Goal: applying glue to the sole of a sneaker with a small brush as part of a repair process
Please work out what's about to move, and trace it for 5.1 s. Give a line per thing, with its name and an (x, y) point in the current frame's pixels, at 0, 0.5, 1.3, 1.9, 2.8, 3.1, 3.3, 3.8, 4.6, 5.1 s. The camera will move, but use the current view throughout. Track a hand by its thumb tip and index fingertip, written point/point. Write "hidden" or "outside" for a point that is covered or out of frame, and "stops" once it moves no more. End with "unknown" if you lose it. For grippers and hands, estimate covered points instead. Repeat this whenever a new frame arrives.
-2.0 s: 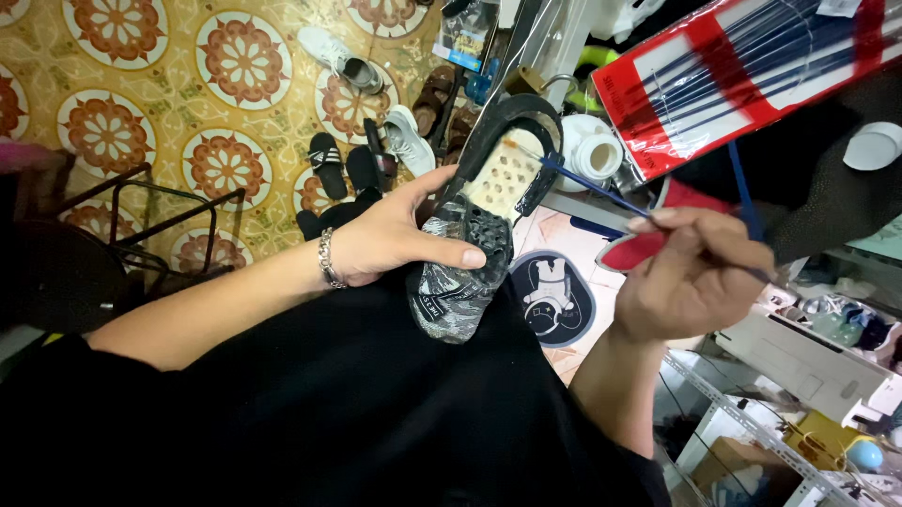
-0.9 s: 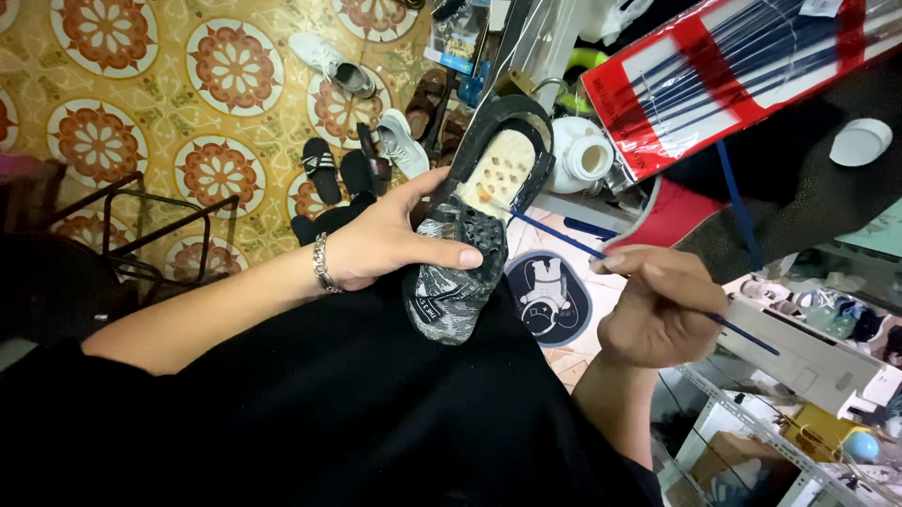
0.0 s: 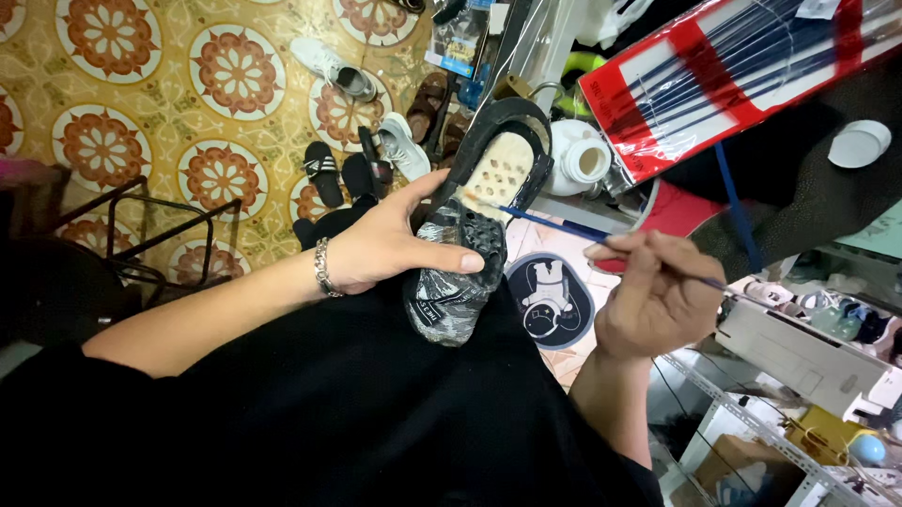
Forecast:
small blue-handled brush: (620, 251) (646, 255) (659, 260) (696, 275) (720, 203) (772, 237) (743, 245) (653, 266) (659, 289) (743, 273)
left hand: (480, 266)/(477, 174) (471, 269)/(480, 182) (470, 270)/(483, 180) (467, 267)/(470, 176) (464, 265)/(471, 177) (465, 266)/(458, 173) (466, 265)/(466, 173) (469, 269)/(476, 178) (470, 268)/(479, 178) (465, 262)/(470, 173)
right hand: (647, 241)/(647, 242) (674, 241)/(679, 239) (671, 235)/(680, 249) (743, 254)/(749, 280) (728, 185)/(743, 181) (860, 254)/(861, 237) (803, 251)/(816, 243) (675, 257)/(684, 267) (671, 285)/(686, 297) (794, 286)/(799, 271)

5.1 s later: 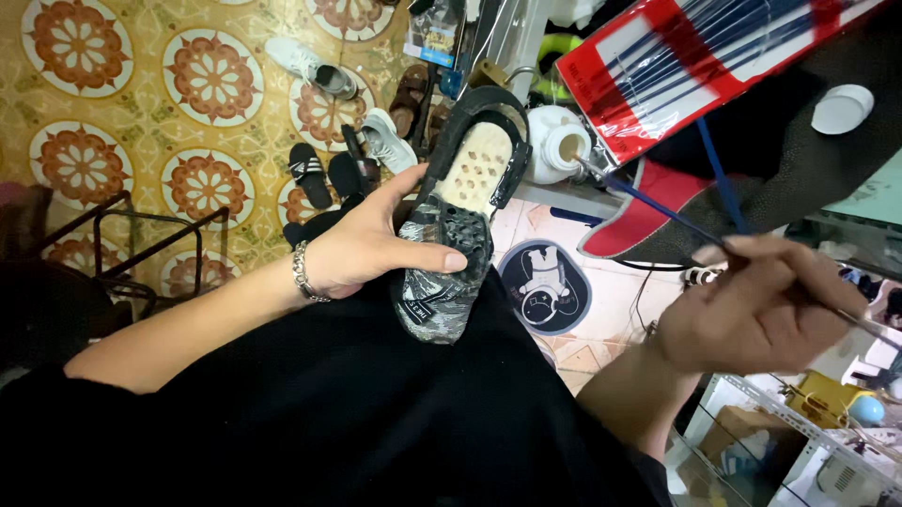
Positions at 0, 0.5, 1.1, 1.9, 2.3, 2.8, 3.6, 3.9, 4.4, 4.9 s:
small blue-handled brush: (733, 253) (624, 153) (766, 222) (641, 208) (600, 284) (641, 275) (655, 171) (748, 216) (663, 239) (596, 248)
left hand: (454, 260)/(454, 168) (464, 268)/(459, 172) (454, 263)/(452, 172) (459, 263)/(464, 179) (473, 267)/(463, 171) (462, 267)/(455, 171) (455, 260)/(462, 174) (455, 261)/(459, 174) (459, 262)/(455, 172) (467, 267)/(459, 171)
right hand: (785, 263)/(788, 248) (610, 134)/(600, 131) (853, 230)/(858, 221) (686, 214)/(688, 217) (571, 325)/(614, 292) (653, 285)/(682, 264) (663, 159)/(670, 151) (800, 217)/(802, 206) (709, 236)/(706, 237) (624, 243)/(621, 263)

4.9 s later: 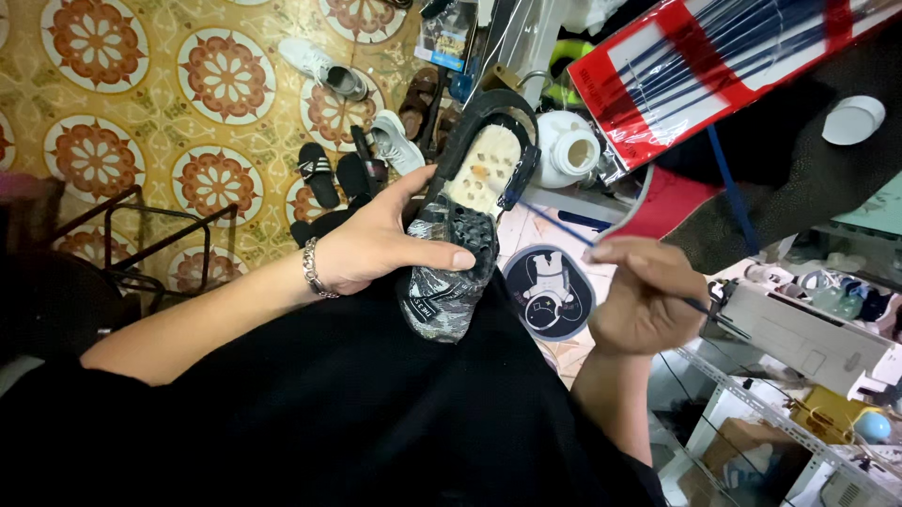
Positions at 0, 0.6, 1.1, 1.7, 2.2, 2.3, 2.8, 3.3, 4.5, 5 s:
small blue-handled brush: (599, 249) (606, 233) (609, 256) (606, 261) (617, 269) (611, 284) (631, 276) (608, 267) (668, 188) (685, 185)
left hand: (470, 264)/(465, 170) (470, 261)/(462, 171) (475, 258)/(468, 168) (465, 260)/(460, 173) (475, 267)/(471, 168) (468, 266)/(465, 168) (468, 274)/(471, 172) (467, 269)/(466, 169) (459, 284)/(423, 193) (442, 280)/(432, 179)
right hand: (627, 244)/(623, 264) (605, 257)/(620, 270) (579, 265)/(601, 271) (561, 293)/(598, 270) (559, 306)/(621, 276) (549, 319)/(608, 287) (657, 318)/(653, 295) (628, 273)/(633, 280) (691, 183)/(696, 172) (718, 173)/(728, 168)

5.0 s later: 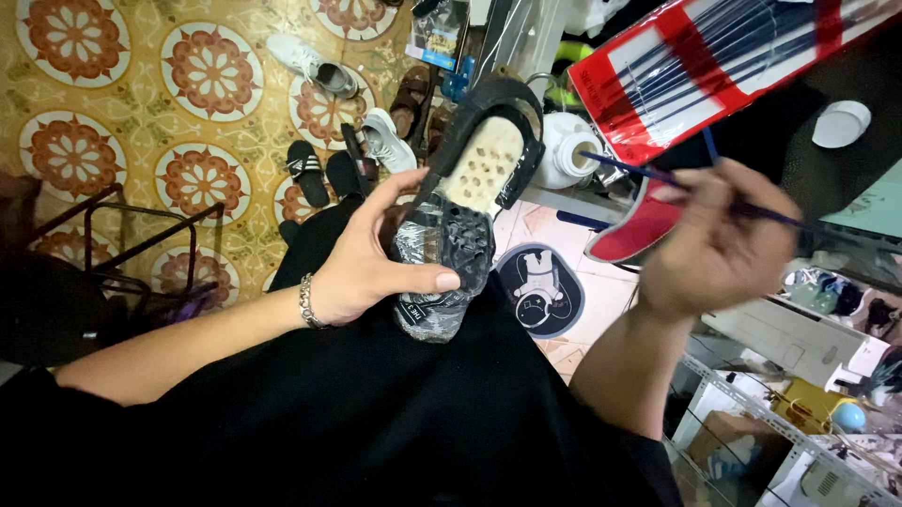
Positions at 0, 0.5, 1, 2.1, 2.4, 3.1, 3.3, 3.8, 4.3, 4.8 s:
black patterned sneaker with peeled sole: (468, 208) (480, 198) (484, 203) stops
small blue-handled brush: (691, 187) (755, 222) (681, 243) (598, 218) (607, 232) (623, 235) (612, 214) (612, 231) (616, 229) (642, 236)
left hand: (451, 281)/(438, 180) (485, 276)/(451, 162) (503, 299)/(462, 165) (491, 328)/(469, 179) stops
right hand: (724, 176)/(733, 171) (827, 233)/(832, 220) (772, 241)/(780, 235) (677, 209)/(684, 199) (691, 221)/(693, 215) (699, 220)/(690, 214) (699, 205)/(687, 213) (700, 214)/(690, 220) (703, 208)/(687, 223) (733, 227)/(752, 210)

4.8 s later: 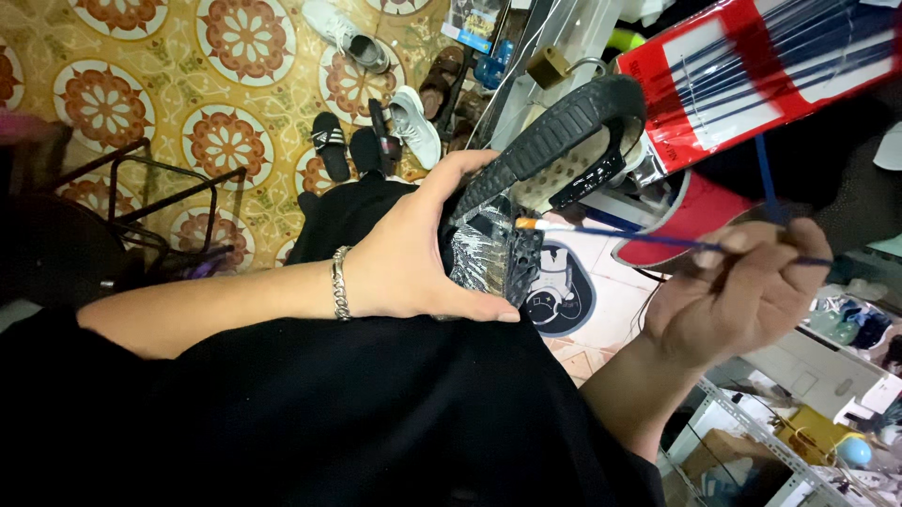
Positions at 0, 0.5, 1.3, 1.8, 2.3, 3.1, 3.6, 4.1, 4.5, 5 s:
black patterned sneaker with peeled sole: (517, 193) (518, 192) (520, 190) (518, 191) (518, 191) (492, 181) (491, 180) (494, 180) stops
small blue-handled brush: (672, 242) (686, 256) (696, 238) (700, 234) (666, 223) (673, 161) (791, 217) (791, 239) (637, 239) (607, 226)
left hand: (507, 315)/(499, 159) (518, 306)/(500, 152) (521, 308)/(503, 151) (518, 307)/(501, 153) (515, 306)/(500, 153) (484, 251)/(475, 148) (476, 239)/(469, 143) (473, 246)/(466, 132) (478, 247)/(470, 133) (476, 244)/(474, 134)
right hand: (775, 242)/(799, 226) (787, 247)/(786, 240) (782, 226)/(785, 227) (798, 229)/(794, 222) (763, 214)/(761, 213) (645, 138)/(656, 116) (868, 230)/(901, 207) (900, 275)/outside (736, 247)/(745, 226) (689, 223)/(697, 209)

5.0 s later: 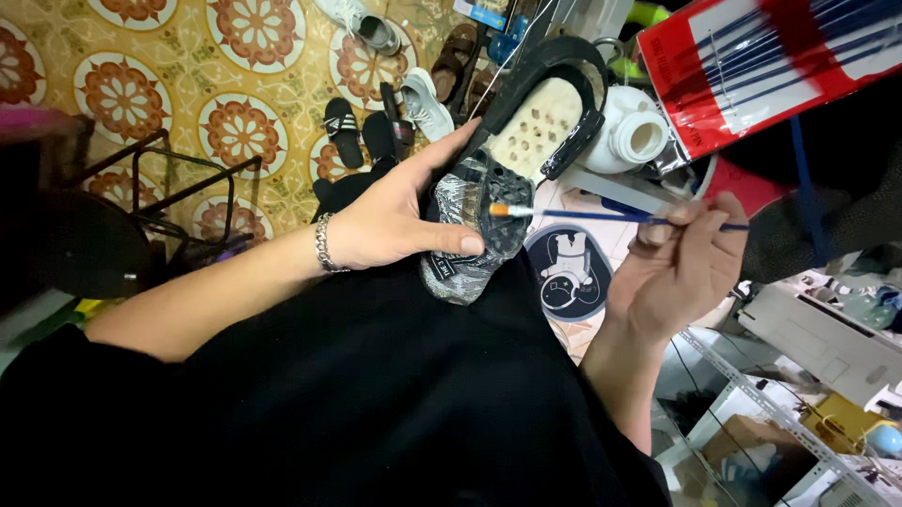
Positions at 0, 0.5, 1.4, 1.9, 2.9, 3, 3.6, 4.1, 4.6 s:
small blue-handled brush: (620, 218) (612, 219) (661, 260) (676, 234) (664, 276) (660, 276) (791, 249) (709, 152) (801, 206)
left hand: (478, 242)/(477, 124) (478, 243)/(477, 125) (476, 243)/(477, 124) (477, 244)/(477, 123) (480, 244)/(483, 118) (478, 242)/(482, 121) (477, 241)/(478, 117) (477, 239)/(457, 106) (470, 239)/(470, 121)
right hand: (709, 214)/(718, 200) (691, 211)/(699, 197) (729, 256)/(724, 261) (732, 239)/(734, 242) (727, 313)/(693, 287) (705, 306)/(686, 293) outside/(900, 286) (690, 131)/(690, 114) outside

